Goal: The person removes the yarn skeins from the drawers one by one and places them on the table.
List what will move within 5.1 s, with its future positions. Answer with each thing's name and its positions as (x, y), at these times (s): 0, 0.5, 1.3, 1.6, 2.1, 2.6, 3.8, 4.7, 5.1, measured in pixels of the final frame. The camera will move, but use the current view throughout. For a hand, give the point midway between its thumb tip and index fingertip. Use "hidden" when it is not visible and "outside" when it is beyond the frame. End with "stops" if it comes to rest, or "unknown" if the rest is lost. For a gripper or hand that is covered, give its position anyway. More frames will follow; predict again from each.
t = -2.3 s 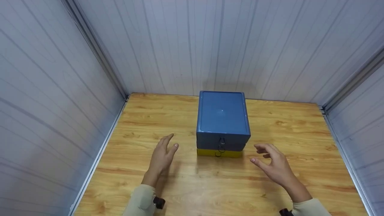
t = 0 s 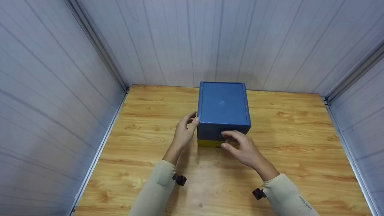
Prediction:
upper blue plastic drawer: (223, 129) (223, 129) (223, 130) (223, 131) (224, 135) (224, 140) (225, 151) (225, 157) (225, 158)
right hand: (219, 138) (218, 138) (220, 139) (220, 141) (220, 146) (222, 151) (223, 165) (223, 171) (224, 170)

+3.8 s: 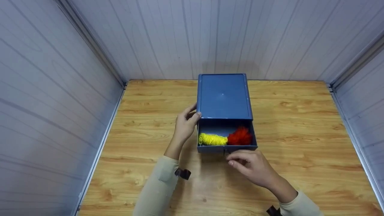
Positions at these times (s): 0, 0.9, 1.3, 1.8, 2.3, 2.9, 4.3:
red yarn skein: (240, 137) (240, 137) (240, 137) (240, 137) (240, 137) (236, 146) (232, 148)
right hand: (225, 161) (225, 167) (226, 166) (238, 156) (237, 140) (231, 143) (228, 142)

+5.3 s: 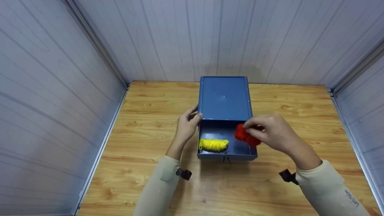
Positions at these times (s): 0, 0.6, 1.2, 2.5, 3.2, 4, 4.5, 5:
red yarn skein: (247, 135) (268, 132) (266, 133) (262, 135) (266, 135) stops
right hand: (245, 129) (266, 125) (264, 126) (262, 127) (264, 123) (254, 119) (239, 126) (224, 136)

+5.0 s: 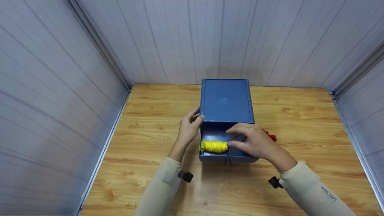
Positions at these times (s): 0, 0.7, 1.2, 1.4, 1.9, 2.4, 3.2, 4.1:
yellow yarn skein: (215, 146) (215, 147) (216, 147) (216, 145) (218, 141) (226, 137) (254, 124) (281, 120)
right hand: (225, 138) (219, 145) (221, 145) (222, 142) (225, 138) (233, 136) (264, 123) (290, 120)

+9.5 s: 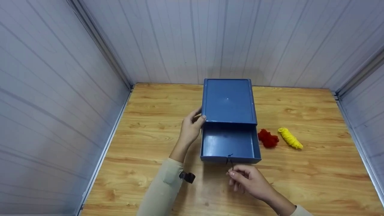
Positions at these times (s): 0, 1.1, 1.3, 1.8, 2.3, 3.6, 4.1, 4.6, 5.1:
upper blue plastic drawer: (230, 157) (230, 142) (230, 138) (229, 131) (229, 128) stops
lower blue plastic drawer: hidden hidden hidden hidden (225, 135) (227, 136) (227, 137) (227, 142) (228, 150)
right hand: (227, 173) (227, 157) (227, 153) (226, 144) (226, 138) (224, 142) (225, 145) (225, 153) (225, 161)

